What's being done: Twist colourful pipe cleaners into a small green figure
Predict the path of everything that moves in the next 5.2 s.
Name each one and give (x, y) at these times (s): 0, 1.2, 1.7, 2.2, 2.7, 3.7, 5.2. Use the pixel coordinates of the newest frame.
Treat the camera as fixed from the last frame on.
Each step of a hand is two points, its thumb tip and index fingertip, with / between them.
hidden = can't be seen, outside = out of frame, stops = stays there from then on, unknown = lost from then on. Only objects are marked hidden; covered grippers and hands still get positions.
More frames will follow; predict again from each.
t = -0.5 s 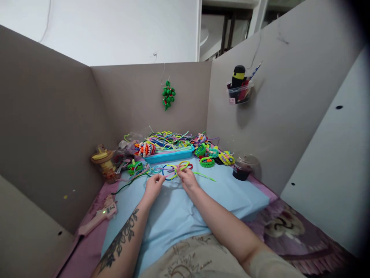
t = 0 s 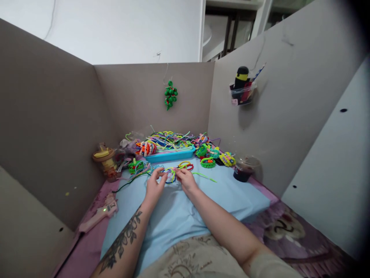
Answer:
left hand: (166, 175)/(164, 169) (161, 172)/(160, 167) (164, 174)/(163, 170) (167, 178)/(166, 170) (167, 178)/(164, 170) (167, 180)/(168, 182) (167, 174)/(167, 170)
right hand: (176, 169)/(178, 176) (178, 172)/(177, 171) (175, 174)/(173, 173) (172, 175)/(170, 174) (170, 177)/(172, 175) (174, 173)/(174, 169) (174, 176)/(168, 175)

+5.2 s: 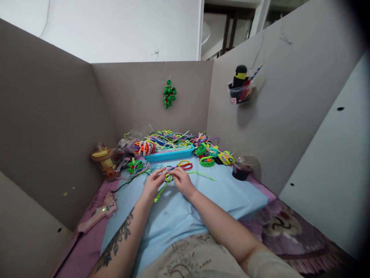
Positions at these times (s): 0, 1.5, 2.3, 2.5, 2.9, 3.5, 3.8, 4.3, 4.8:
blue and lime green pipe cleaner figure: (168, 177) (170, 174) (167, 174) (167, 175) (166, 176) (165, 177) (164, 174) stops
left hand: (166, 174)/(166, 169) (168, 175)/(163, 169) (165, 174)/(162, 172) (164, 175)/(161, 172) (165, 176)/(162, 172) (163, 175)/(161, 173) (164, 175)/(161, 174) (163, 175)/(157, 171) (163, 173)/(157, 170)
right hand: (173, 175)/(167, 174) (178, 169)/(178, 166) (170, 176)/(170, 174) (173, 175)/(169, 174) (170, 177)/(165, 176) (170, 179)/(163, 176) (170, 179)/(163, 176) (166, 182)/(166, 179) (167, 182)/(164, 178)

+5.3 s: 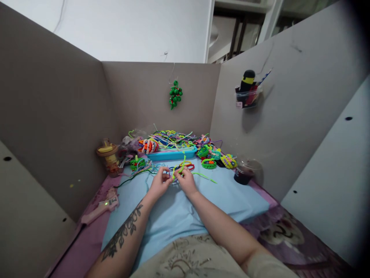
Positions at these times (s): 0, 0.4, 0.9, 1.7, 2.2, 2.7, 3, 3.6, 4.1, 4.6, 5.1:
blue and lime green pipe cleaner figure: (173, 176) (172, 174) (173, 171) (174, 176) (170, 177) (166, 174) (166, 180) (171, 178) (170, 178) (166, 173) (164, 175)
left hand: (174, 180)/(170, 172) (169, 175)/(164, 165) (168, 173)/(165, 166) (173, 175)/(171, 171) (169, 172)/(168, 169) (167, 173)/(165, 170) (166, 177)/(164, 174) (168, 177)/(168, 174) (168, 177)/(167, 173) (167, 177)/(165, 174) (162, 174)/(160, 172)
right hand: (176, 172)/(176, 174) (173, 175)/(173, 175) (176, 172)/(175, 172) (178, 169)/(178, 172) (184, 170)/(180, 164) (182, 170)/(178, 167) (178, 173)/(174, 171) (175, 174)/(176, 172) (170, 184)/(172, 167) (170, 180)/(175, 166) (166, 188)/(163, 185)

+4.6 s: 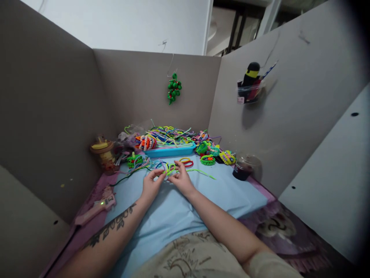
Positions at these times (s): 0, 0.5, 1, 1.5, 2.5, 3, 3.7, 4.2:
blue and lime green pipe cleaner figure: (165, 171) (162, 173) (170, 175) (170, 177) (168, 174) (167, 172) (158, 171) (165, 173)
right hand: (169, 178)/(174, 163) (165, 185)/(161, 183) (172, 173)/(172, 172) (172, 173)/(172, 174) (169, 176)/(165, 176) (167, 177)/(166, 173) (164, 185)/(162, 183) (170, 177)/(167, 174)

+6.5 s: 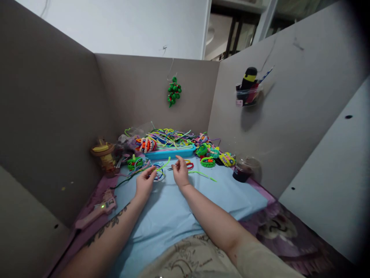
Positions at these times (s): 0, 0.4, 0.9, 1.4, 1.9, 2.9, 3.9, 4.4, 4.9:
left hand: (157, 171)/(156, 167) (157, 172)/(156, 167) (159, 173)/(158, 169) (161, 175)/(161, 172) (161, 175)/(160, 172) (158, 173)/(157, 169) (161, 174)/(158, 166) (161, 175)/(160, 169) (163, 175)/(161, 170)
right hand: (173, 166)/(174, 158) (170, 168)/(166, 167) (166, 172)/(164, 170) (167, 172)/(166, 170) (171, 171)/(167, 169) (167, 175)/(168, 169) (166, 173)/(164, 169) stops

